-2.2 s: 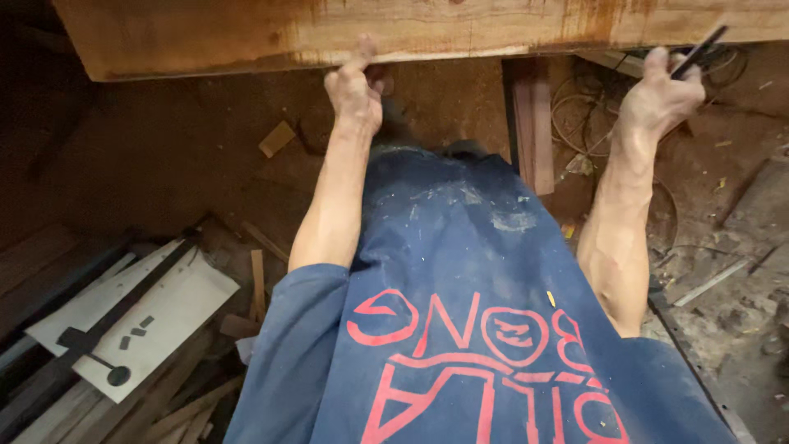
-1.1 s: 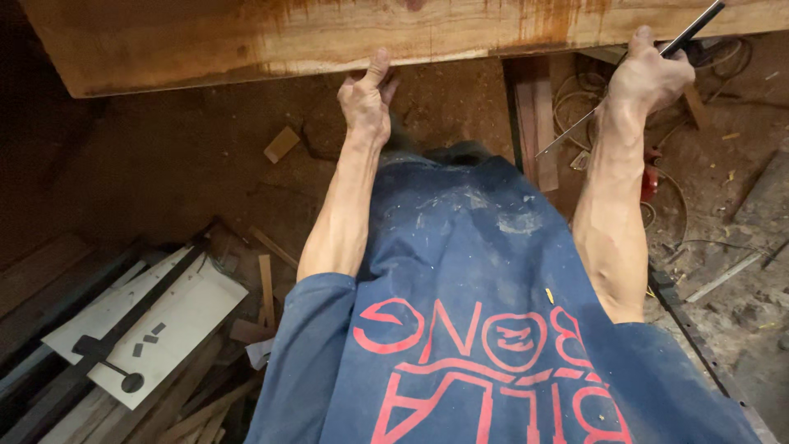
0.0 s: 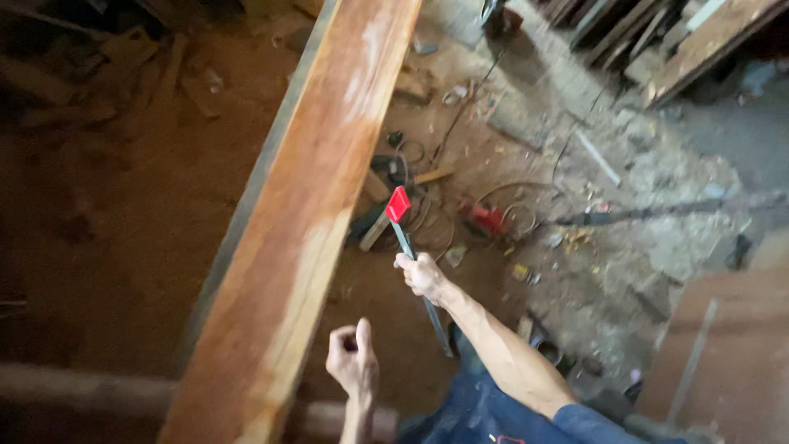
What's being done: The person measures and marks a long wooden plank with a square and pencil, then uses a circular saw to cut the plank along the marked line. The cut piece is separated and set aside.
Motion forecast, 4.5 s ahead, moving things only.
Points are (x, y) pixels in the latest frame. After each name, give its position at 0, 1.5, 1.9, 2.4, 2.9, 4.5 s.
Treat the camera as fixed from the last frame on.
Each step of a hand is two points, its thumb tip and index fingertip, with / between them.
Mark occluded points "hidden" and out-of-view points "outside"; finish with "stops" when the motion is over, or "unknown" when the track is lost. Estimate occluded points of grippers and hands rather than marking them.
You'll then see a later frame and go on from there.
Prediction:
long wooden plank: (314, 197) (314, 197) (379, 5) (372, 19) (384, 5) (396, 9)
try square with red handle: (404, 241) outside outside outside hidden outside
left hand: (363, 324)/(361, 334) outside outside outside outside outside
right hand: (398, 256)/(397, 268) outside outside outside unknown

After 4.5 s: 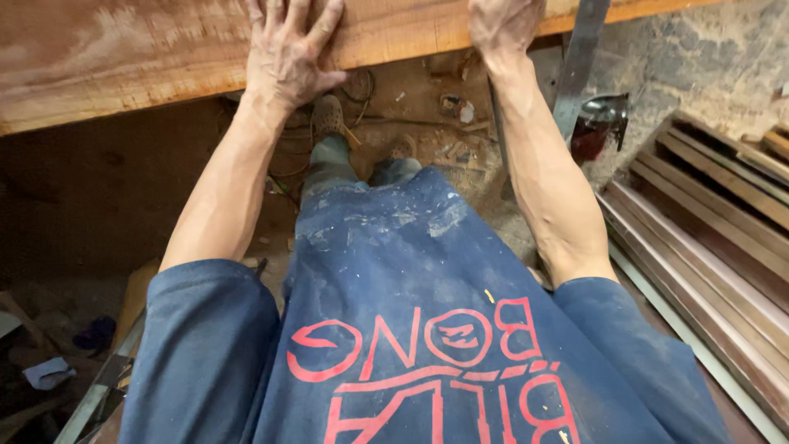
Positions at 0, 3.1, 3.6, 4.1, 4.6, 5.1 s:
long wooden plank: (160, 52) hidden (189, 47) outside (152, 2) (152, 2)
try square with red handle: (586, 43) (586, 43) (586, 43) (586, 43) outside outside

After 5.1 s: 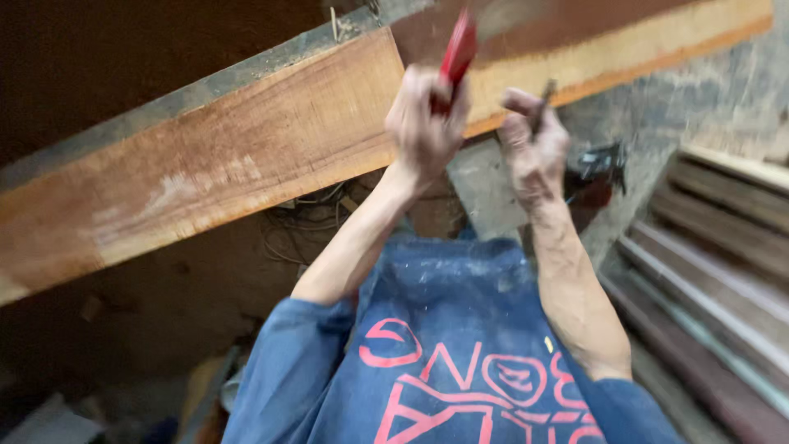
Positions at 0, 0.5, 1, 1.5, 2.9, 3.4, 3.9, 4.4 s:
try square with red handle: (456, 62) (401, 108) (396, 101) (396, 99) (402, 109) (400, 105) (398, 99) (399, 93)
black pencil: (542, 109) (452, 179) (448, 181) (500, 169) (472, 183) (453, 186) (444, 122) (435, 57)
left hand: (459, 89)/(440, 84) (400, 211)/(409, 157) (396, 201)/(404, 129) (385, 198)/(403, 116) (385, 197)/(404, 115) (388, 194)/(405, 121) stops
right hand: (510, 121)/(512, 104) (422, 172)/(420, 175) (418, 168)/(416, 172) (475, 149)/(466, 144) (442, 157)/(443, 154) (417, 170)/(432, 184) (449, 148)/(451, 156) (404, 35)/(405, 29)

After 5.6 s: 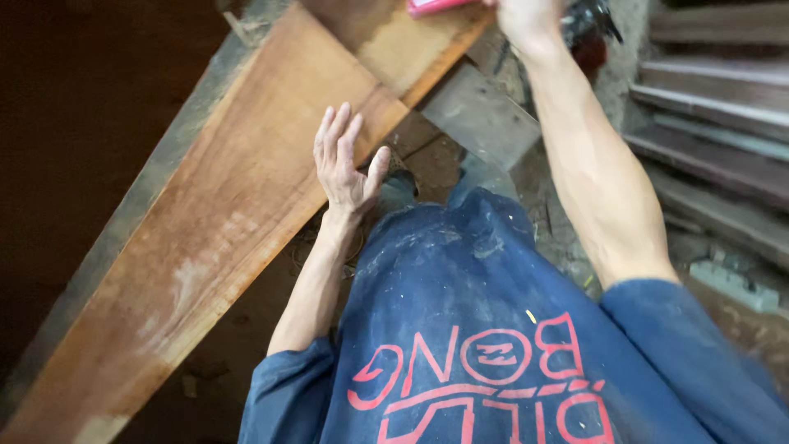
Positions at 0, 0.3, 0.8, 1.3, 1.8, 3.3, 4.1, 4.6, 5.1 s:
long wooden plank: (203, 247) (203, 247) (203, 247) hidden hidden (189, 258) (189, 240) (233, 197) (241, 194)
black pencil: hidden hidden (543, 131) (526, 94) (497, 12) hidden hidden hidden hidden
small pale wood strip: hidden hidden hidden hidden hidden (409, 54) (423, 61) (389, 134) hidden
left hand: (384, 150)/(356, 117) (442, 160)/(438, 147) (624, 104)/(620, 104) (548, 107)/(536, 110) (495, 121)/(488, 120) (278, 41)/(252, 32) (265, 5)/(256, 39) outside/(253, 27) (251, 13)/(220, 25)

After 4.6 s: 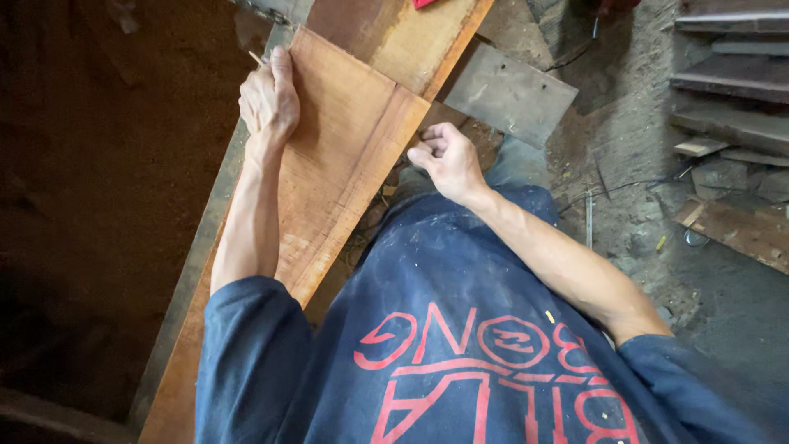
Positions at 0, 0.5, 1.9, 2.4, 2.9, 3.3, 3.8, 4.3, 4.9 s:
long wooden plank: (290, 222) (298, 216) (254, 270) stops
red and grey circular saw: (613, 6) hidden outside (781, 13) (524, 197) (517, 170) (518, 148) (510, 142) (498, 133)
left hand: (277, 48)/(282, 70) (279, 60)/(255, 75) (633, 77)/(623, 70) (521, 116)/(528, 118) (361, 160)/(309, 136) (375, 171)/(309, 141) (363, 161)/(314, 137) (361, 165)/(306, 139) (347, 170)/(305, 143)
right hand: (418, 151)/(426, 134) (422, 153)/(430, 141) outside (746, 36)/(750, 19) (497, 249)/(495, 208) (446, 254)/(443, 227) (448, 248)/(434, 209) (442, 246)/(433, 215) (425, 238)/(425, 212)

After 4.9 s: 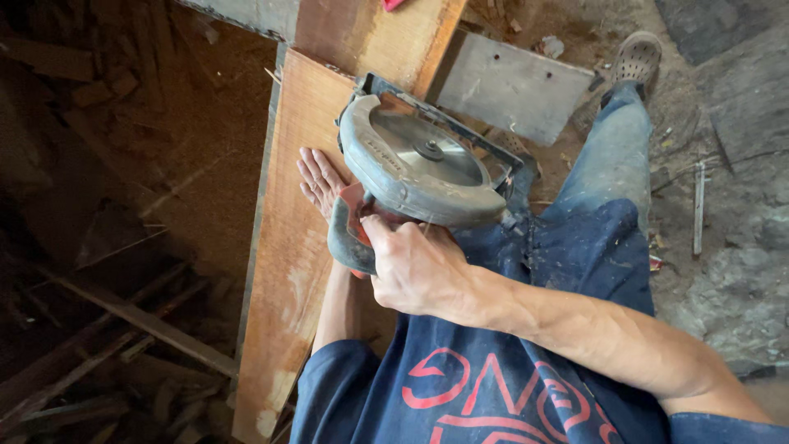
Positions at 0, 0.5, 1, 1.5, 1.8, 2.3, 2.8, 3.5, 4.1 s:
red and grey circular saw: (417, 170) (402, 162) (383, 149) (364, 141) (351, 135) (336, 125) (310, 116) (283, 98) (268, 90)
left hand: (355, 173)/(312, 152) (351, 171)/(314, 150) (357, 179)/(314, 151) (347, 178)/(314, 154) (351, 178)/(322, 154) (359, 182)/(327, 157) (366, 184)/(330, 159) (371, 185)/(330, 159) (379, 183)/(334, 155)
right hand: (372, 265)/(376, 237) (364, 256)/(360, 224) (351, 252)/(344, 207) (325, 237)/(323, 202) (311, 235)/(312, 198) (295, 224)/(295, 184) (273, 206)/(275, 176) (225, 188)/(248, 165) (206, 177)/(229, 153)

